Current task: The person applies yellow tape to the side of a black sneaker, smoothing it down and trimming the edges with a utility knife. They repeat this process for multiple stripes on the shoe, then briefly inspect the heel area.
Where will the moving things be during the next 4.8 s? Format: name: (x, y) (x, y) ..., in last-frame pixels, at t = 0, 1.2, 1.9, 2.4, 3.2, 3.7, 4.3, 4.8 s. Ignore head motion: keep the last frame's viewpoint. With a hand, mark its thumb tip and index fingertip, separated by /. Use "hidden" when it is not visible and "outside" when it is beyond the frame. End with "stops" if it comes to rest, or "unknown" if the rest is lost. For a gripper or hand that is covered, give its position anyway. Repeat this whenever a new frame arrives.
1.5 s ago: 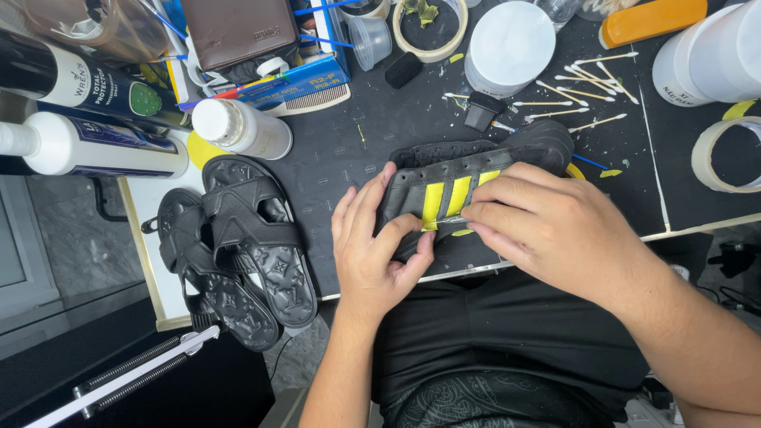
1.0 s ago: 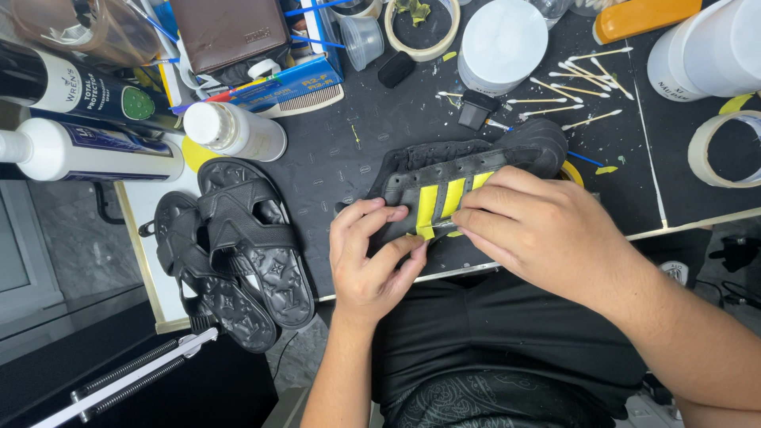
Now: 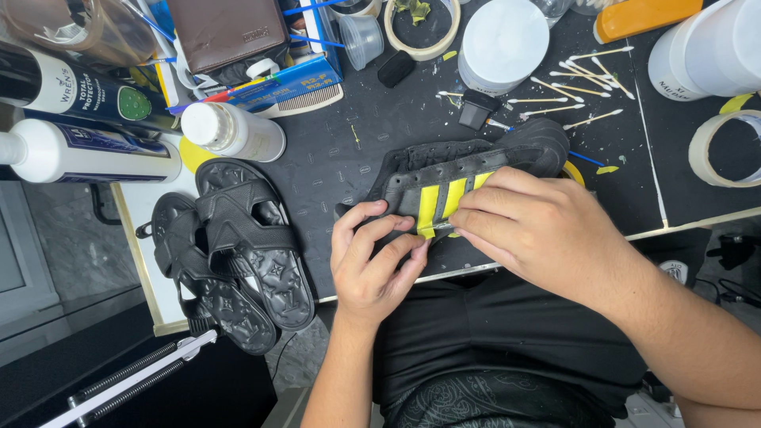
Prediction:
black sneaker: (468, 184) (469, 185) (469, 187) (467, 185) (466, 184) (457, 193) (462, 199) (465, 214)
utility knife: (446, 224) (451, 223) (457, 222) (456, 221) (456, 221) (522, 151) (547, 186) (547, 201)
yellow tape scrap: hidden (424, 231) (423, 236) (412, 241) (409, 243) (384, 242) (409, 200) (396, 217)
left hand: (426, 244)/(418, 238) (421, 241)/(415, 236) (418, 244)/(414, 241) (410, 247)/(401, 249) (410, 246)/(399, 251) (419, 230)/(376, 239) (438, 189)/(403, 192) (422, 210)/(388, 206)
right hand: (464, 235)/(456, 217) (478, 238)/(465, 220) (484, 239)/(473, 218) (485, 240)/(475, 220) (483, 243)/(471, 222) (502, 181)/(517, 138) (508, 206)/(529, 164) (530, 221)/(532, 187)

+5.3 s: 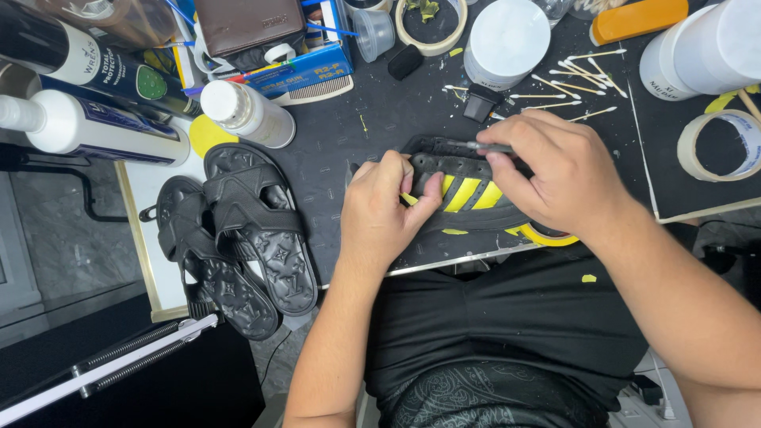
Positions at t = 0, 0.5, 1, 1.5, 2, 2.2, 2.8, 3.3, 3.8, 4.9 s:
black sneaker: (461, 190) (444, 193) (426, 184) (424, 182) (422, 181) (420, 181) (422, 183) (427, 183) (439, 188) (423, 181)
utility knife: (493, 147) (549, 103) (509, 115) (507, 112) (509, 111) (505, 111) (507, 110) (516, 101) (535, 88) (509, 111)
yellow tape scrap: (409, 199) (384, 197) (375, 201) (375, 205) (375, 208) (376, 209) (376, 212) stops
left hand: (439, 180)/(405, 184) (400, 190)/(382, 185) (400, 179)/(375, 190) (402, 181)/(375, 194) (403, 182)/(374, 197) (402, 182)/(375, 197) (403, 184)/(376, 201) stops
right hand: (489, 159)/(488, 141) (478, 179)/(454, 171) (450, 198)/(435, 186) (451, 197)/(435, 188) (450, 194)/(434, 187) (446, 197)/(432, 187) (445, 193)/(433, 184) (453, 186)/(436, 176) (467, 170)/(447, 157) (446, 201)/(434, 187)

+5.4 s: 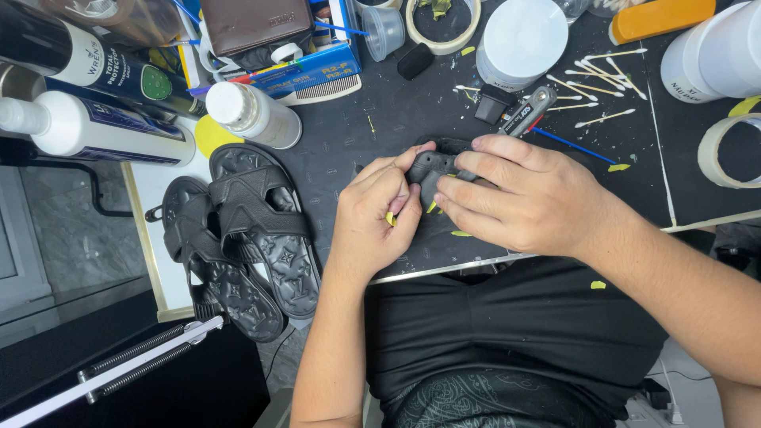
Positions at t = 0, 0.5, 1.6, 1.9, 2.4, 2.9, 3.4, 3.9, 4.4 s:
black sneaker: (433, 181) (436, 180) (455, 167) stops
utility knife: (523, 118) (525, 114) (472, 225) (488, 217) (486, 216) (489, 218) (490, 218) (491, 223) (491, 225)
left hand: (418, 187)/(390, 205) (420, 189)/(393, 208) (418, 188)/(390, 214) (416, 190)/(390, 221) stops
right hand: (451, 213)/(442, 195) (455, 204)/(447, 192) (465, 234)/(464, 207) (468, 222)/(463, 193) (463, 221)/(456, 192) (463, 220)/(458, 193) (465, 221)/(460, 194) (466, 225)/(462, 197) (468, 229)/(464, 201)

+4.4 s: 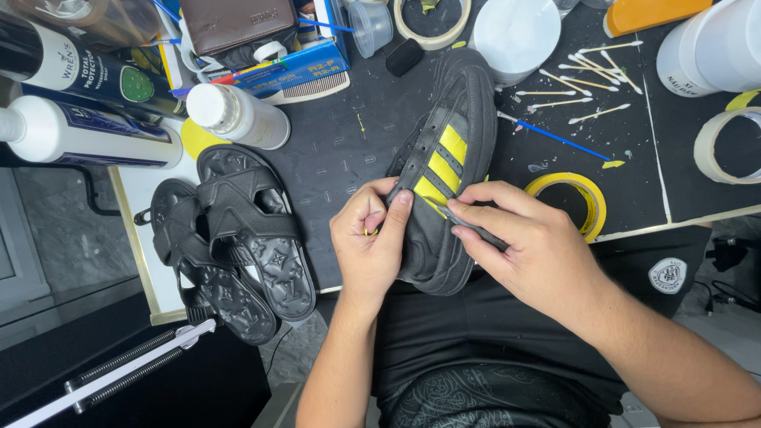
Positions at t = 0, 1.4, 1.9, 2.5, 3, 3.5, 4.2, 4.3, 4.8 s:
black sneaker: (444, 172) (447, 172) (448, 172) (442, 172) (455, 174) (458, 177) (451, 184) (456, 180) (459, 187)
utility knife: (480, 232) (500, 247) (507, 245) (490, 231) (492, 254) (492, 254) (478, 222) (482, 222) (504, 225)
yellow tape scrap: (366, 232) (370, 234) (369, 234) (366, 232) (382, 237) (384, 239) (402, 240) (410, 244) (384, 245)
left hand: (406, 192)/(374, 229) (407, 194)/(375, 230) (406, 195)/(375, 231) (404, 193)/(373, 229) (417, 199)/(387, 238) (420, 202)/(391, 237) (427, 202)/(400, 236) (436, 208)/(407, 238) (412, 196)/(390, 240)
right hand: (457, 236)/(452, 207) (478, 253)/(469, 225) (490, 252)/(478, 228) (469, 235)/(464, 211) (470, 256)/(480, 239) (470, 257)/(459, 219) (464, 232)/(452, 200) (466, 232)/(454, 199) (471, 234)/(466, 202)

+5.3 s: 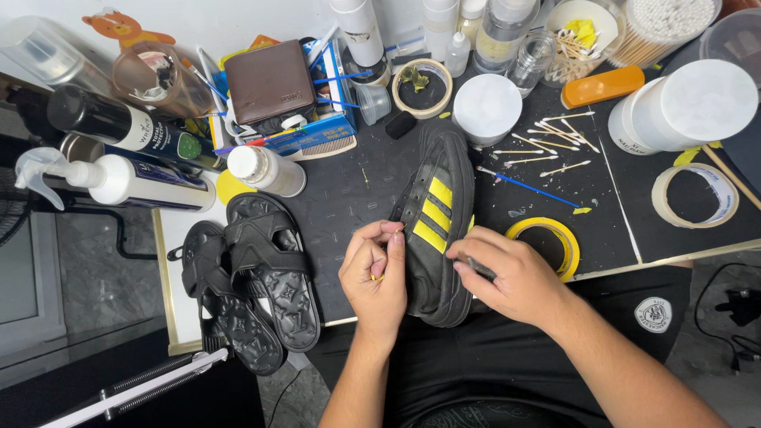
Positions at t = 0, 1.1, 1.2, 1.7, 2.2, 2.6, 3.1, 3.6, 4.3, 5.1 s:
black sneaker: (439, 224) (431, 236) (436, 237) (433, 243) (431, 220) stops
utility knife: (479, 267) (485, 236) (482, 236) (494, 258) (556, 210) (609, 225) (705, 253) (744, 302) (712, 291) (601, 279)
yellow tape roll: (542, 250) (542, 250) (542, 250) (542, 250) (542, 250) (537, 236) (680, 204) outside (732, 235) (567, 241)
yellow tape scrap: (376, 278) (346, 222) (340, 225) (330, 220) (339, 205) (374, 168) stops
thin yellow tape sliver: (396, 233) (383, 185) (365, 181) (352, 214) hidden hidden hidden hidden hidden hidden
left hand: (396, 237)/(380, 272) (380, 197)/(352, 216) (367, 196)/(350, 202) (347, 203)/(349, 200) (355, 190)/(342, 197) (356, 164)/(331, 154) (501, 253)/(483, 263) (665, 217)/(654, 202) (643, 267)/(628, 235) (524, 286)/(517, 281)
right hand: (457, 269)/(448, 253) (457, 243)/(454, 208) (450, 237)/(445, 200) (464, 255)/(465, 245) (537, 205)/(535, 187) (519, 275)/(523, 247) (617, 247)/(629, 219) (643, 283)/(660, 252) (626, 273)/(645, 240) (579, 277)/(570, 261)

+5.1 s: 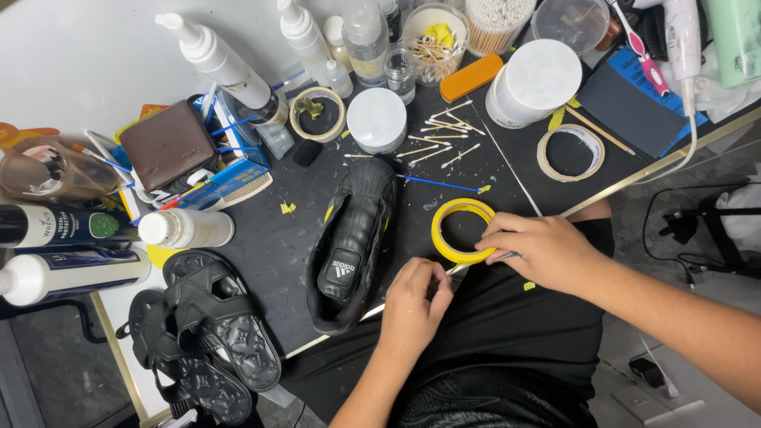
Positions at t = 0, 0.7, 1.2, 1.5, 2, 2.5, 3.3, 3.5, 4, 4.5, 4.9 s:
black sneaker: (352, 244) (352, 244) (352, 244) (352, 244) (352, 244) (352, 244) (352, 244) (361, 234) (369, 242) (368, 232) (373, 235)
utility knife: (505, 256) (487, 257) (461, 263) (457, 260) (449, 261) (450, 259) (505, 178) stops
yellow tape roll: (464, 231) (451, 220) (453, 218) (454, 219) (456, 218) (458, 217) (452, 214) stops
yellow tape strip: hidden (432, 263) (438, 258) (439, 258) (436, 271) (429, 265) (428, 277) (425, 247) (363, 252) (343, 256) (342, 257)
left hand: (447, 280)/(438, 277) (431, 302)/(434, 280) (436, 295)/(436, 270) (445, 264)/(433, 267) (441, 261)/(426, 266) (432, 262)/(417, 269) (407, 302)/(398, 286) (379, 284)/(352, 264) (314, 248)/(303, 245) (339, 271)/(327, 267) (342, 276)/(334, 275)
right hand: (494, 258)/(482, 246) (485, 266)/(483, 242) (463, 274)/(457, 255) (463, 272)/(457, 255) (466, 273)/(453, 252) (466, 270)/(458, 255) (426, 281)/(409, 255) (424, 255)/(412, 227) (361, 258)/(350, 237) (345, 254)/(332, 234) (344, 254)/(336, 247)

